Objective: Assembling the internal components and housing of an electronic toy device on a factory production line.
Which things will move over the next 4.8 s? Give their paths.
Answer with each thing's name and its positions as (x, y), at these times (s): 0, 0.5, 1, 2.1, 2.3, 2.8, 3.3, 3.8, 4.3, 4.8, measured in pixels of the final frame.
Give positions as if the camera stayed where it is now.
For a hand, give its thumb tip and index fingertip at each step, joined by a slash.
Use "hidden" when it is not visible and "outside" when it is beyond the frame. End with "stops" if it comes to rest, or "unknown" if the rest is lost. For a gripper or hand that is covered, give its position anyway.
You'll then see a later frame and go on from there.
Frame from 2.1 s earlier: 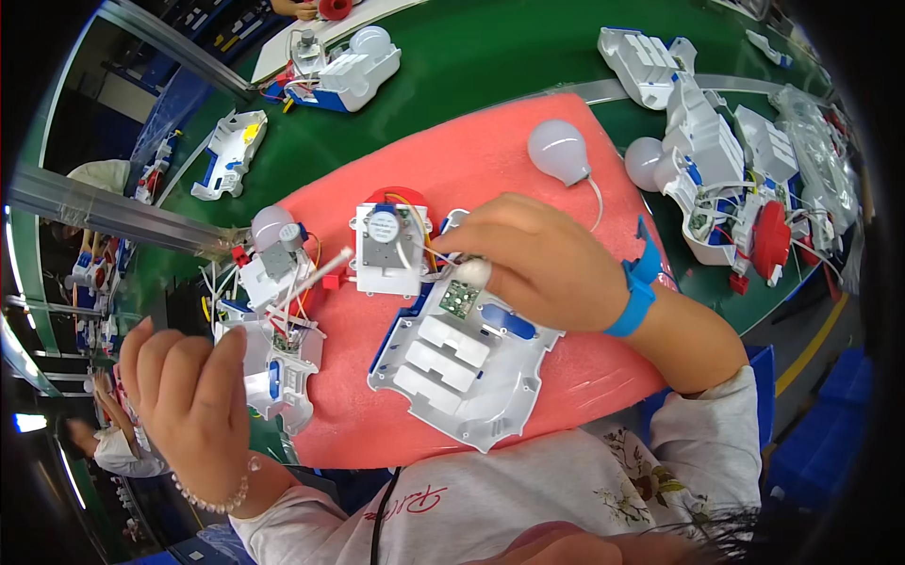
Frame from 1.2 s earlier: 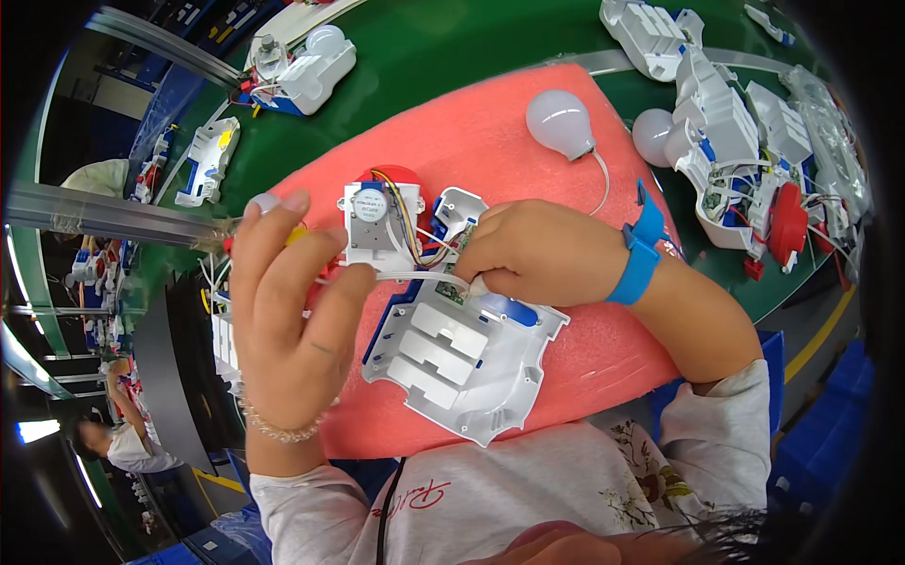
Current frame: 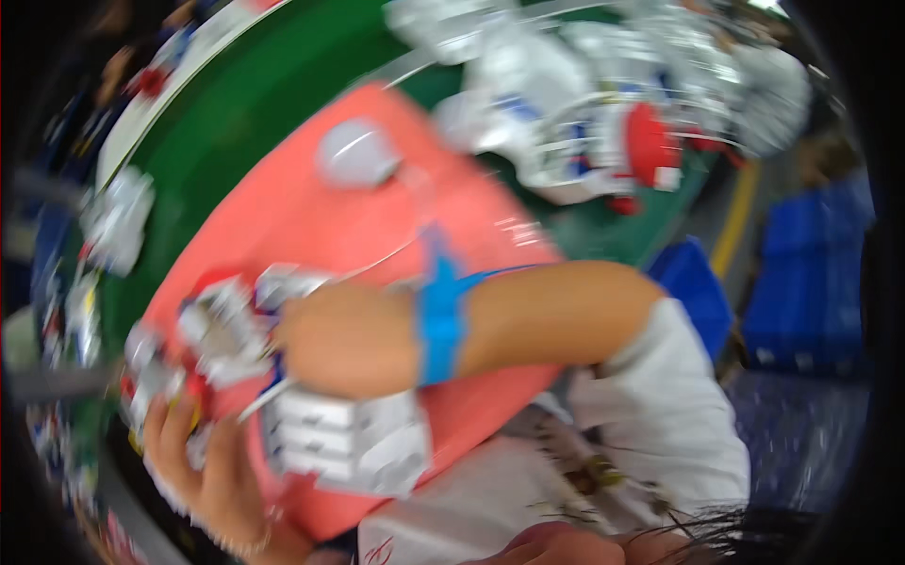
white and blue toy housing: (339, 424) (339, 424) (339, 424) (204, 278) (168, 137) (170, 148) (87, 258) stops
motor gearbox with red wheel: (223, 328) (223, 328) (223, 328) (198, 166) (225, 45) (218, 68) (92, 194) stops
white bulb on a wire: (356, 153) (356, 153) (356, 153) (356, 153) (398, 105) (158, 163) stops
left hand: (227, 420)/(224, 416) (240, 404)/(232, 395) (235, 407)/(237, 409) (262, 417)/(223, 400) (298, 415)/(264, 397) (328, 406)/(306, 386) (335, 425)/(317, 404) (335, 430)/(319, 413) (349, 415)/(337, 393) (350, 421)/(343, 397)
right hand: (330, 368)/(332, 355) (311, 359)/(315, 346) (326, 293)/(335, 279) (313, 150)/(305, 156) (286, 53)/(286, 58) (258, 79)/(262, 81) (248, 158)/(262, 139) (307, 132)/(307, 105) (296, 136)/(303, 122) (288, 145)/(291, 136)

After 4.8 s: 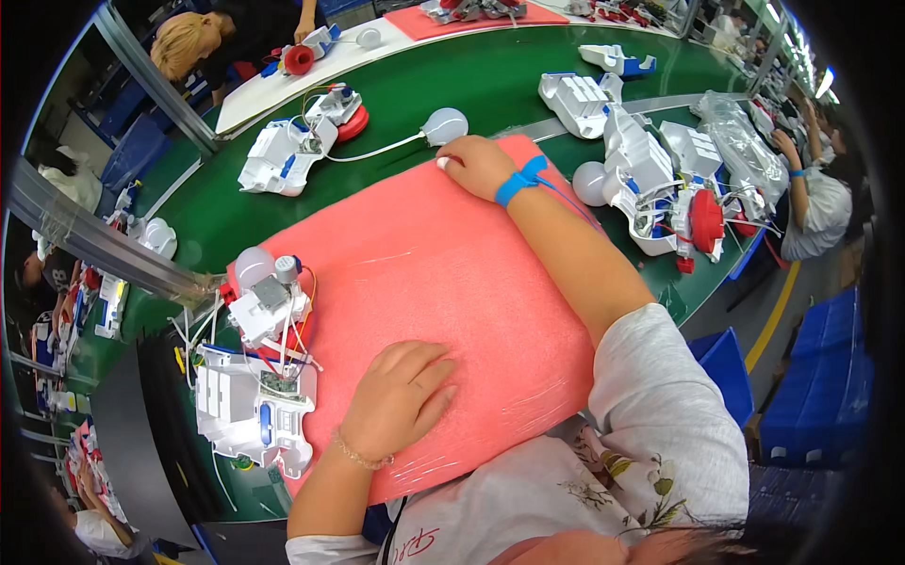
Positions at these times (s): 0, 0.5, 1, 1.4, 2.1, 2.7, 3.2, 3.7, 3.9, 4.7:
white and blue toy housing: (252, 407) (252, 407) (252, 407) (340, 400) (367, 409) stops
motor gearbox with red wheel: (269, 308) (269, 308) (269, 308) (314, 292) (355, 256) (297, 280) (280, 278) (293, 272) stops
left hand: (450, 392)/(453, 366) (310, 455)/(288, 429) (301, 447)/(283, 430) (438, 467)/(424, 435) (407, 458)/(391, 412) (284, 284)/(279, 272) (273, 299)/(243, 267) (296, 309)/(249, 266) (305, 312)/(251, 261) (304, 312)/(253, 264)
right hand: (443, 162)/(443, 157) (403, 221)/(390, 208) (339, 372)/(314, 358) (418, 312)/(401, 308) (372, 226)/(377, 234) (358, 313)/(341, 301) (344, 321)/(330, 307) (364, 332)/(363, 331) (368, 324)/(366, 322) (371, 315)/(359, 318)

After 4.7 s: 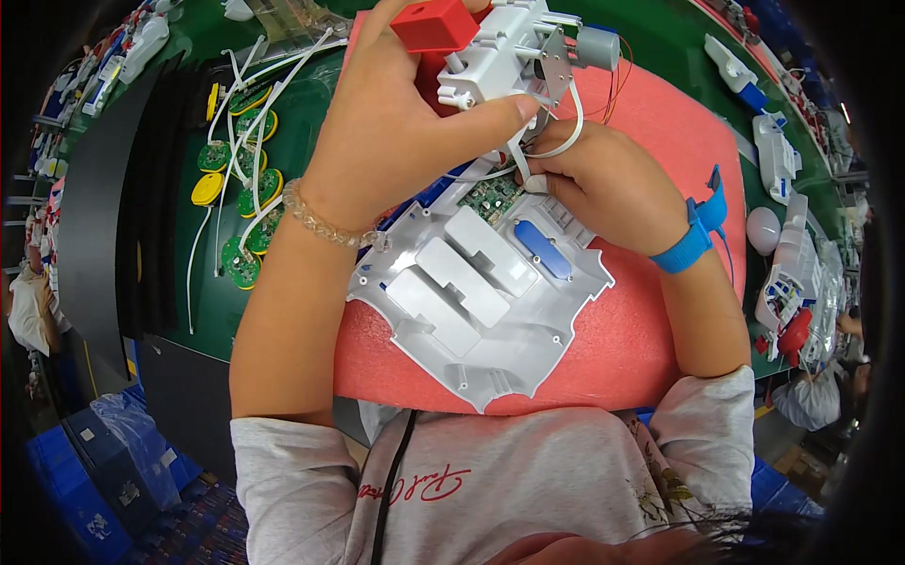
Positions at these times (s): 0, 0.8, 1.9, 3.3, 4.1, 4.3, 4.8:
motor gearbox with red wheel: (502, 59) (512, 74) (501, 81) (470, 67) (474, 81) stops
left hand: (543, 115)/(483, 4) (542, 127)/(492, 22) (501, 128)/(471, 29) (476, 117)/(456, 19) (468, 133)/(464, 24) (469, 139)/(468, 30) (472, 139)/(474, 31)
right hand: (553, 174)/(530, 166) (571, 205)/(546, 179) (545, 192)/(533, 181) (572, 174)/(555, 174) (532, 196)/(511, 180) (536, 194)/(518, 186) (535, 201)/(528, 184)

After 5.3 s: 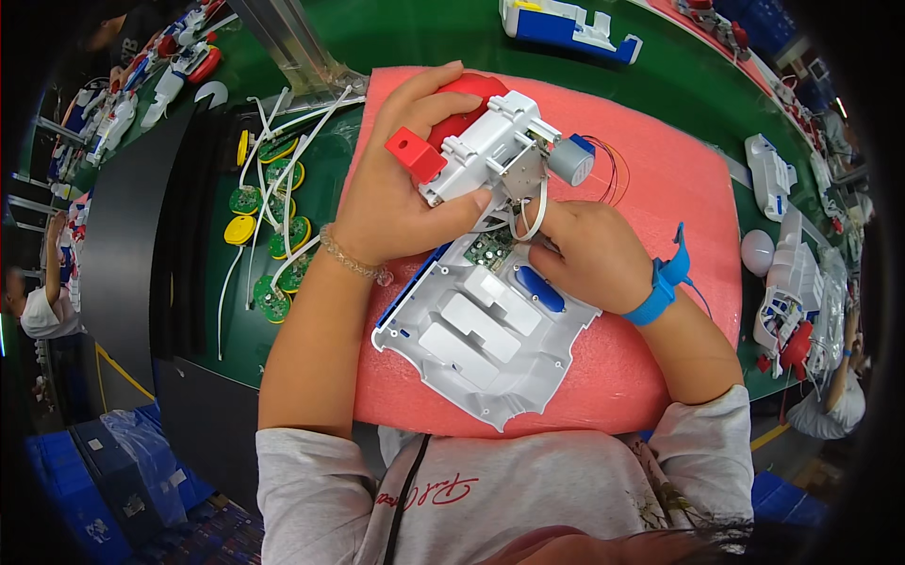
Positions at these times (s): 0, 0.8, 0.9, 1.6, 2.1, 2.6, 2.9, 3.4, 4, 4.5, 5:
motor gearbox with red wheel: (481, 145) (486, 160) (486, 154) (440, 178) (433, 182) (442, 182) (443, 185) (440, 176) (439, 183) (441, 186) (456, 191)
left hand: (479, 196)/(476, 103) (478, 216)/(478, 123) (475, 214)/(475, 118) (449, 232)/(412, 142) (437, 230)/(397, 149) (444, 233)/(402, 147) (445, 232)/(404, 146) (440, 220)/(401, 141) (445, 225)/(400, 137) (453, 230)/(408, 138) (464, 243)/(429, 156)
right hand: (536, 246)/(530, 232) (547, 272)/(527, 224) (543, 268)/(524, 229) (517, 253)/(512, 234) (526, 270)/(510, 246) (524, 276)/(519, 265) (525, 275)/(521, 263) (543, 253)/(525, 234) (528, 230)/(521, 220) (532, 226)/(539, 215) (531, 234)/(537, 235)

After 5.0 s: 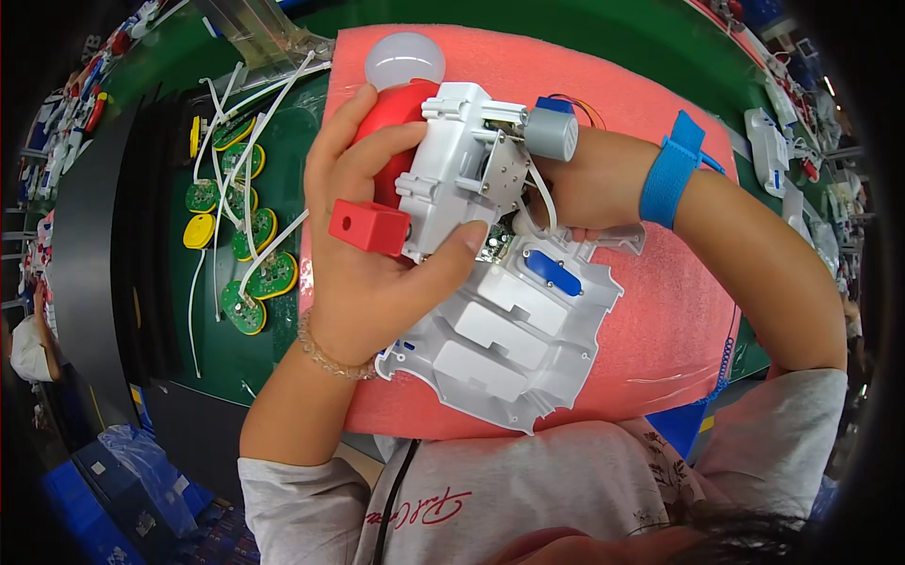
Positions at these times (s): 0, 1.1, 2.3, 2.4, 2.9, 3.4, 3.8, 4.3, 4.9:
white and blue toy housing: (502, 322) (502, 322) (502, 322) (502, 322) (502, 322) (502, 322) (502, 322) (534, 320) (572, 278)
motor gearbox with red wheel: (452, 167) (508, 116) (508, 116) (508, 116) (508, 116) (508, 116) (508, 116) (508, 116) (556, 62)
yellow disc with ribbon cable: (270, 274) (270, 274) (375, 66) (375, 83) (380, 107) (403, 143) (428, 132) (388, 132) (393, 124)
left hand: (464, 230)/(419, 125) (263, 271)/(250, 255) (407, 124)/(438, 94) (402, 133)/(433, 105) (404, 159)/(436, 134) (407, 200)/(450, 172) (432, 185)/(465, 159) (400, 177)/(410, 154) (393, 151)/(391, 105)
right hand: (537, 211)/(540, 211) (601, 298)/(597, 274) (557, 257)/(532, 251) (544, 247)/(520, 244) (543, 246)/(538, 246) (528, 275)/(519, 264) (518, 258)/(513, 241) (584, 223)/(592, 209) (581, 144)/(563, 91)

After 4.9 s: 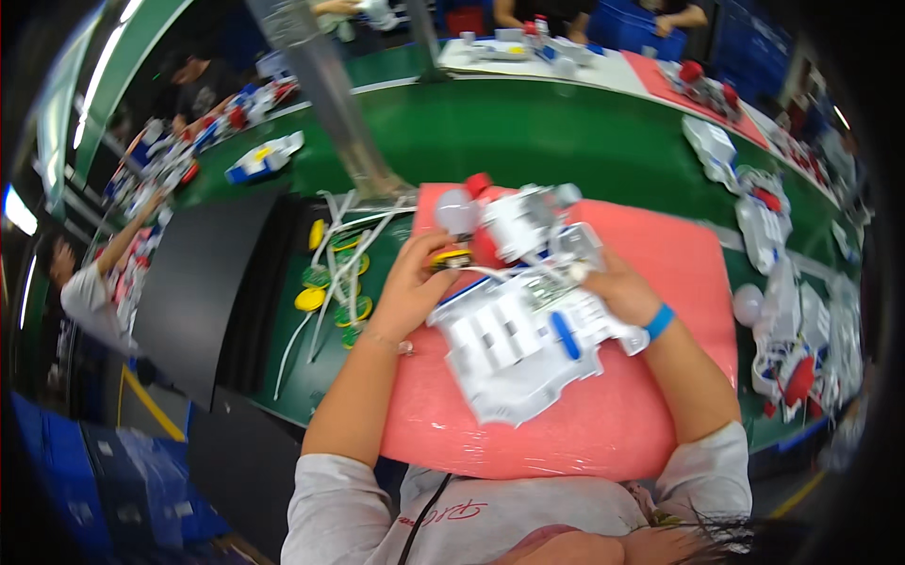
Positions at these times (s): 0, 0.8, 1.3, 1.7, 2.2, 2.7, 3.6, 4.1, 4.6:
white and blue toy housing: (523, 332) (538, 111) (550, 114) stops
motor gearbox with red wheel: (516, 226) (595, 102) (602, 102) (602, 102) (602, 102) (602, 102) (602, 102) hidden hidden
white bulb on a wire: (455, 212) (494, 136) (523, 82) (523, 82) (523, 82) (523, 82) (523, 82) hidden hidden
white and blue toy housing: (711, 150) (711, 150) (711, 150) (670, 126) (675, 126) (635, 212) (523, 406) (533, 409) (533, 409)
motor gearbox with red wheel: (761, 194) (761, 194) (761, 194) (761, 194) (761, 194) (655, 178) (594, 275) (577, 262) (543, 262)
left hand: (448, 276)/(449, 246) (466, 278)/(466, 248) (458, 276)/(459, 248) (456, 282)/(460, 259) (466, 277)/(469, 256) (444, 261)/(449, 244) (500, 328)/(511, 288) (552, 301)/(519, 224) (528, 308)/(508, 226)
right hand: (571, 270)/(564, 233) (600, 132)/(617, 128) (604, 158)/(615, 149) (641, 164)/(669, 143) (694, 151)/(688, 155) (694, 261)/(667, 234) (609, 286)/(603, 253) (587, 306)/(580, 207) (598, 307)/(582, 305)

